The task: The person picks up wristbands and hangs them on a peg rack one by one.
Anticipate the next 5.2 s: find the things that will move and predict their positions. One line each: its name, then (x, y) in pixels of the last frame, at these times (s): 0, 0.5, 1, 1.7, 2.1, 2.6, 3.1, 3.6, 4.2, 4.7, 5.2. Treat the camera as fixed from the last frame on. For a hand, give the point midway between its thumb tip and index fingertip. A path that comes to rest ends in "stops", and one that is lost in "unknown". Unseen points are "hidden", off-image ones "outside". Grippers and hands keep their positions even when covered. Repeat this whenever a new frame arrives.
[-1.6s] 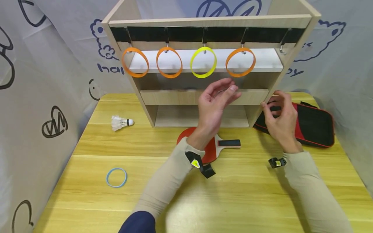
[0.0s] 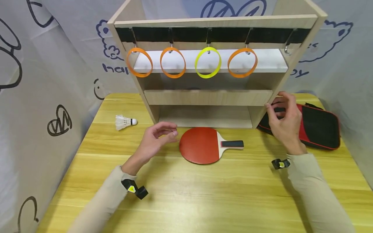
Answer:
light blue wristband: (120, 176) (120, 176) (120, 176) (120, 176) (120, 175) (129, 166) (150, 160) (166, 141) (189, 123) (220, 114) (250, 100)
left hand: (176, 131) (161, 138) (143, 146) (131, 157) (126, 165) (126, 159) (143, 153) (157, 138) (177, 125) (204, 117) (229, 109)

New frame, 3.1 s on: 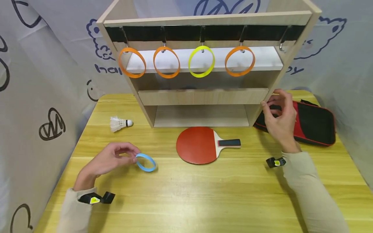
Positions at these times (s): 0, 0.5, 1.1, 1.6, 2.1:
light blue wristband: (146, 162) (162, 142) (184, 124) (215, 115) (246, 99)
left hand: (139, 155) (153, 139) (173, 126) (200, 118) (225, 108)

